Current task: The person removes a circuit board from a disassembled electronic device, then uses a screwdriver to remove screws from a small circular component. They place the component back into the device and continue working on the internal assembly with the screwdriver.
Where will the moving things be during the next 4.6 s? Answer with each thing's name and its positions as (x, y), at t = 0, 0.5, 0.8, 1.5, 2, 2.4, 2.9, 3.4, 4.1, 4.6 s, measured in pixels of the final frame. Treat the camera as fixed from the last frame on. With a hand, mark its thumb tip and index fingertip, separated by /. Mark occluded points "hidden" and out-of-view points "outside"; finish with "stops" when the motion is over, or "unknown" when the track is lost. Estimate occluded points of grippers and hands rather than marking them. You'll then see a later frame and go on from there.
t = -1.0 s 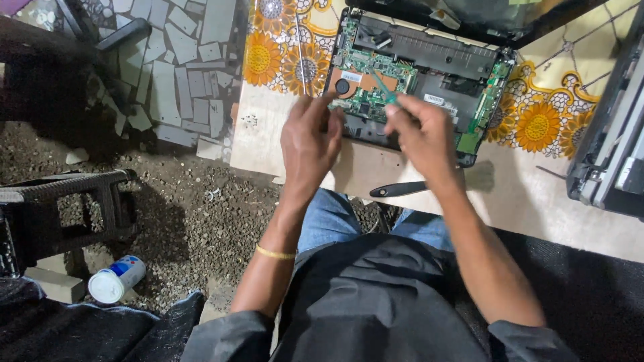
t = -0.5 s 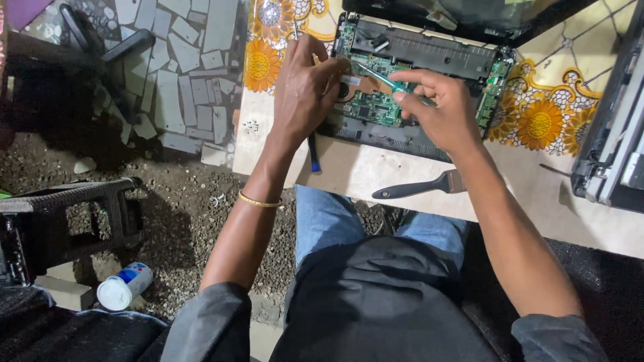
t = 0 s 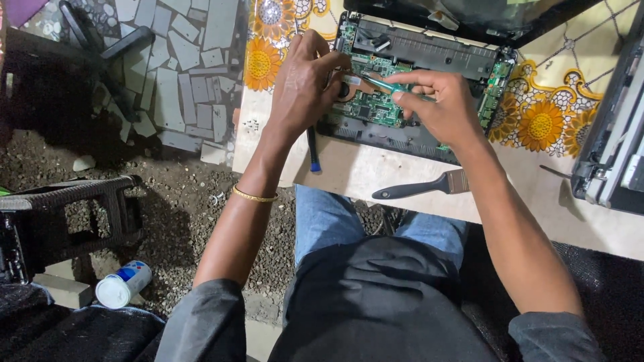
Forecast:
green-handled screwdriver: (390, 87) (386, 84) (386, 79) (385, 80) (382, 87) (437, 117) (440, 119) (412, 76) (396, 37) (382, 36)
black ribbon cable with white connector: (380, 42) (380, 42) (380, 42) (380, 42) (380, 42) (380, 42) (377, 46) (361, 53) stops
left hand: (340, 78)/(345, 68) (340, 74)/(345, 64) (339, 75)/(344, 63) (337, 74)/(333, 65) (340, 73)/(341, 70) (338, 75)/(342, 71) (364, 32)/(368, 36) (348, 37)/(356, 43) (350, 31)/(354, 42) (349, 37)/(355, 40)
right hand: (394, 94)/(386, 78) (395, 92)/(386, 77) (395, 86)/(387, 73) (396, 85)/(387, 73) (389, 97)/(380, 83) (443, 134)/(439, 114) (452, 137)/(446, 120) (423, 94)/(419, 77) (381, 57)/(385, 57) (374, 53)/(378, 65)

